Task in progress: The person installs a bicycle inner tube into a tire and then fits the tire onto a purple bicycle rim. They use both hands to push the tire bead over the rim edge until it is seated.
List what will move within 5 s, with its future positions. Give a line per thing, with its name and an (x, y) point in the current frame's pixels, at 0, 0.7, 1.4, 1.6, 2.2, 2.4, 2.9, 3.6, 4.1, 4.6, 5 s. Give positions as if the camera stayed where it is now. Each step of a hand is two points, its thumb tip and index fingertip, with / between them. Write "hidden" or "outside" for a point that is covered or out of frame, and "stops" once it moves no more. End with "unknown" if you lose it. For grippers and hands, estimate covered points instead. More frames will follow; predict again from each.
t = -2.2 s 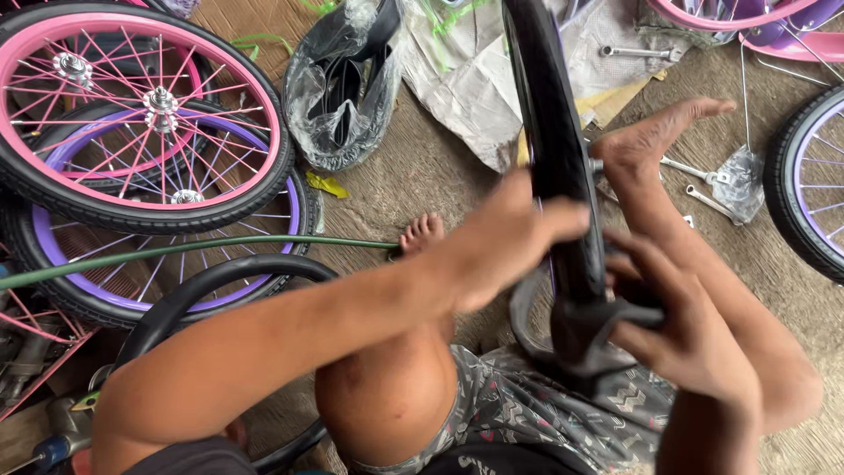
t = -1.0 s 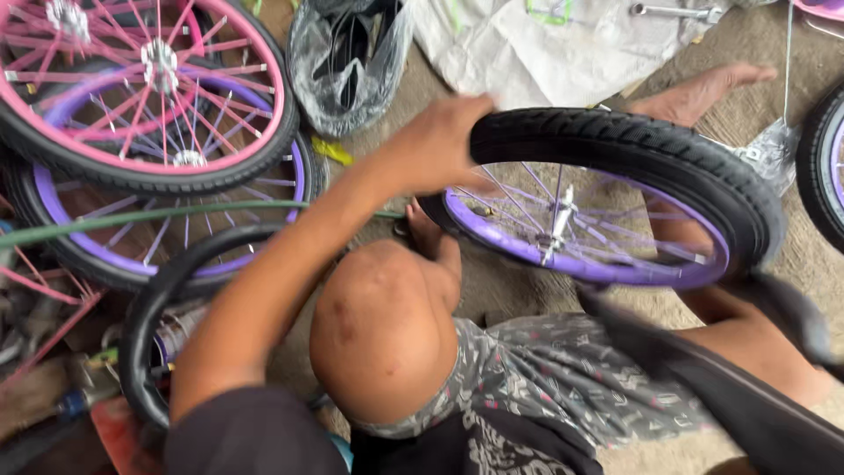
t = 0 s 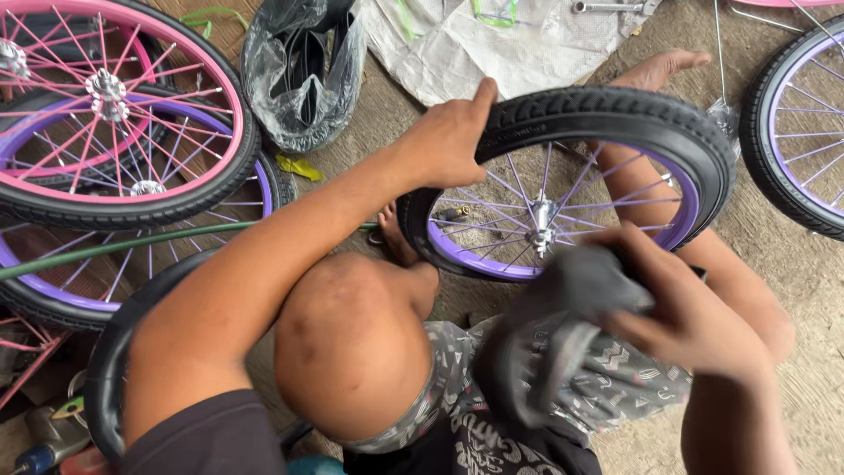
purple-rimmed wheel with black tire: (561, 191) (564, 191) (536, 200) (535, 203) (540, 207) (539, 207) (541, 206) (538, 211) (540, 210) (535, 206) (540, 199)
black inner tube: (561, 323) (515, 230) (530, 206) (539, 208) (554, 201) (550, 194) (573, 207) (570, 215) (569, 221) (549, 236) (582, 233)
left hand: (474, 171)/(483, 92) (508, 156)/(561, 76) (507, 197)/(498, 143) (527, 189)/(501, 142) (547, 181)/(541, 137) (560, 178)/(534, 130) (549, 153)/(533, 125) (542, 154)/(534, 137) (545, 149)/(540, 131) (543, 138)/(536, 126) (537, 121)/(534, 108)
right hand: (610, 322)/(591, 250) (572, 201)/(599, 151) (558, 169)/(562, 131) (560, 178)/(566, 145) (581, 175)/(581, 139) (572, 166)/(574, 137) (578, 180)/(587, 180) (567, 184)/(561, 154) (564, 182)/(568, 140) (556, 162)/(567, 124) (582, 163)/(567, 132)

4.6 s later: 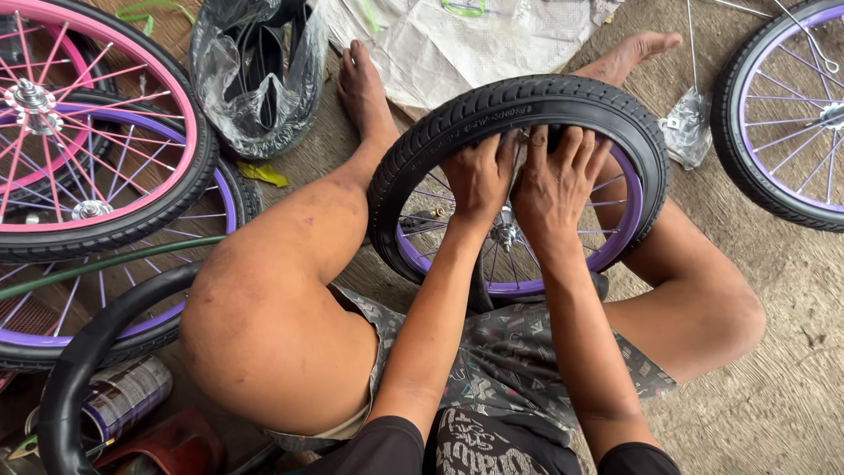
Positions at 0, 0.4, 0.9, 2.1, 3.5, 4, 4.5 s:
purple-rimmed wheel with black tire: (512, 201) (517, 193) (506, 193) (500, 188) (494, 184) (497, 189) (501, 190)
black inner tube: (527, 231) (560, 226) (474, 233) (470, 237) (456, 257) (461, 261) (466, 267)
left hand: (517, 130)/(510, 117) (511, 112)/(507, 98) (504, 113)/(482, 84) (487, 114)/(489, 85) (446, 141)/(457, 83) (455, 141)/(467, 79) (456, 136)/(471, 77)
right hand: (531, 154)/(541, 114) (558, 154)/(542, 123) (551, 125)/(530, 77) (551, 100)/(518, 68) (500, 101)/(487, 71) (505, 95)/(501, 81) (516, 102)/(491, 74)

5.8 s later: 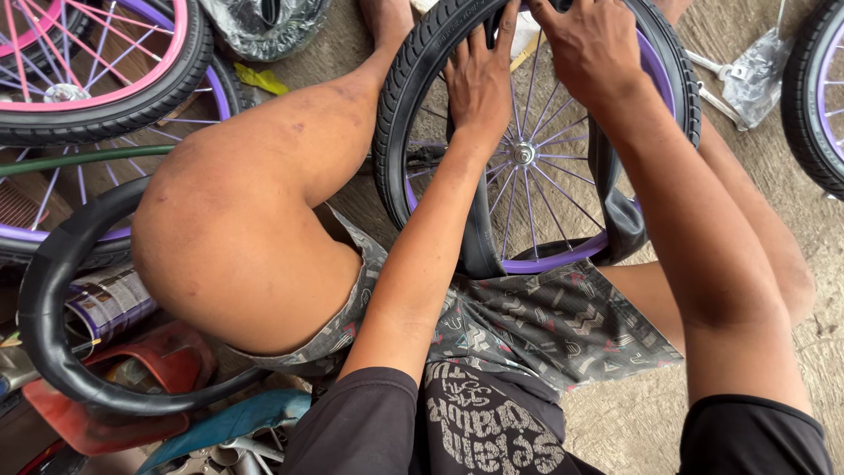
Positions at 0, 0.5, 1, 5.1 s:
black inner tube: (480, 218) (479, 222) (488, 222) (474, 186)
left hand: (491, 55)/outside (501, 53)/outside (501, 65)/outside (512, 36)/(530, 2)

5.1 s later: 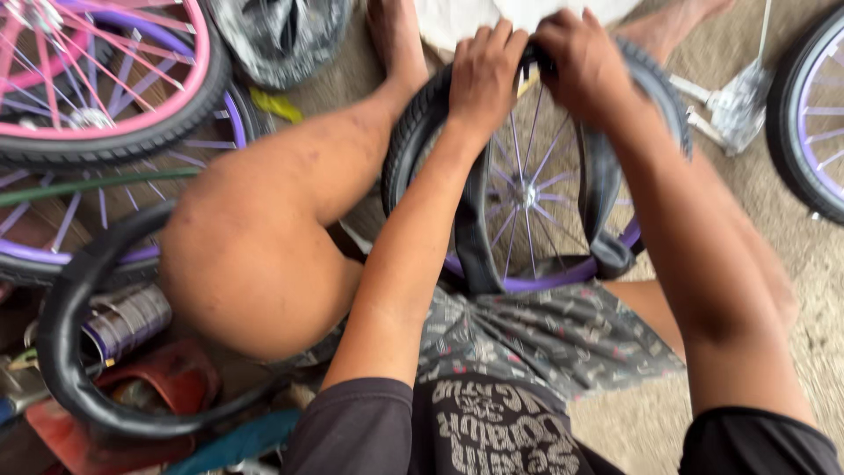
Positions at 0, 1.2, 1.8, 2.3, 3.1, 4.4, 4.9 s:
purple-rimmed wheel with black tire: (533, 174) (441, 173) (442, 213) (444, 223) (445, 223) (387, 187) (391, 185)
black inner tube: (475, 205) (481, 218) (529, 284) (535, 294) (529, 291) (498, 255) (501, 254)
left hand: (510, 65)/(526, 34) (407, 250)/(396, 232) (405, 385)/(407, 300) (397, 377)/(410, 330) (414, 353)/(417, 344) (339, 345)/(358, 274) (359, 351)/(373, 299)
right hand: (541, 66)/(536, 31) (438, 108)/(422, 72) (429, 390)/(440, 294) (448, 342)/(454, 328) (438, 402)/(448, 338) (414, 314)/(409, 283) (406, 316)/(412, 302)

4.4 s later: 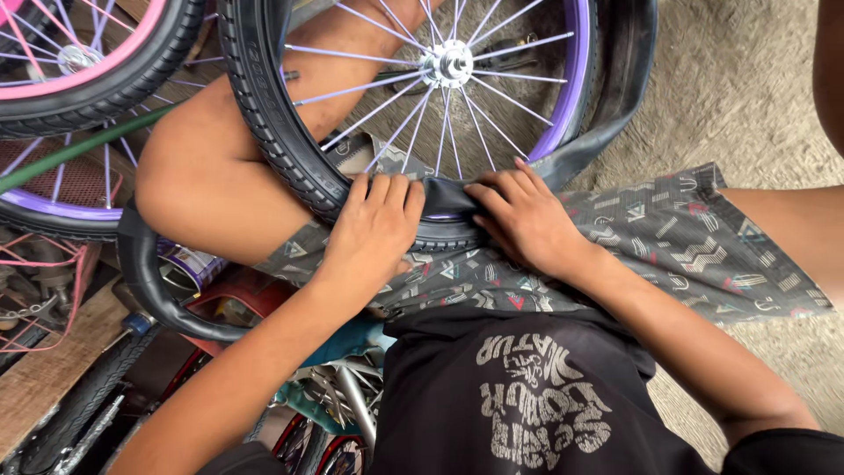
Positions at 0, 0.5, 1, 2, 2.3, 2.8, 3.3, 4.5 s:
purple-rimmed wheel with black tire: (435, 66) (441, 61) (454, 65) (455, 65) (459, 68) (458, 78) (460, 74) (461, 72)
black inner tube: (587, 145) (591, 142) (608, 137) (616, 133) (617, 135) (613, 136) stops
left hand: (399, 260)/(410, 185) (422, 261)/(431, 206) (428, 254)/(437, 213) (392, 211)/(377, 172) (390, 252)/(388, 180) (397, 270)/(394, 210) (418, 245)/(418, 206) (453, 231)/(456, 221)
right hand: (479, 222)/(471, 187) (469, 227)/(476, 209) (467, 257)/(480, 199) (464, 206)/(457, 169) (480, 187)/(474, 176) (475, 232)/(444, 196) (451, 277)/(453, 215) (506, 233)/(499, 209)

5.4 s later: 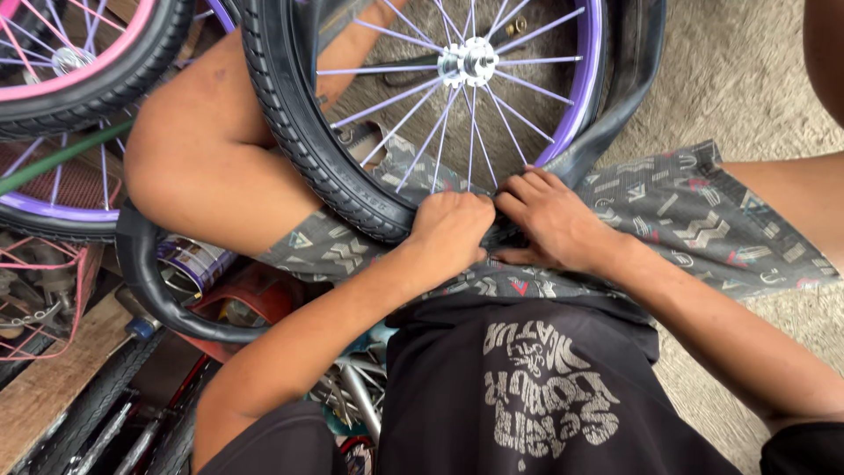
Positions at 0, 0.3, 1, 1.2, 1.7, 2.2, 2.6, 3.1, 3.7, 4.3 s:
purple-rimmed wheel with black tire: (451, 66) (461, 66) (459, 62) (460, 59) (460, 62) (489, 40) (444, 42) (446, 44) (444, 43) (434, 34)
black inner tube: (607, 132) (613, 132) (615, 129) (618, 123) (615, 123) (698, 160) (612, 119) (609, 109) (602, 113) (583, 117)
left hand: (480, 255)/(474, 218) (477, 238)/(482, 217) (470, 227)/(474, 217) (468, 225)/(471, 214) (463, 231)/(471, 217) (431, 240)/(436, 232) (386, 198)/(390, 190) (489, 242)/(475, 184) (500, 198)/(495, 195) (445, 201)/(441, 195)
right hand: (499, 257)/(503, 207) (501, 258)/(508, 210) (505, 237)/(503, 206) (499, 259)/(499, 203) (503, 257)/(496, 208) (501, 299)/(491, 234) (505, 237)/(498, 184) (535, 185)/(519, 164) (533, 203)/(540, 165) (529, 179)/(555, 160)

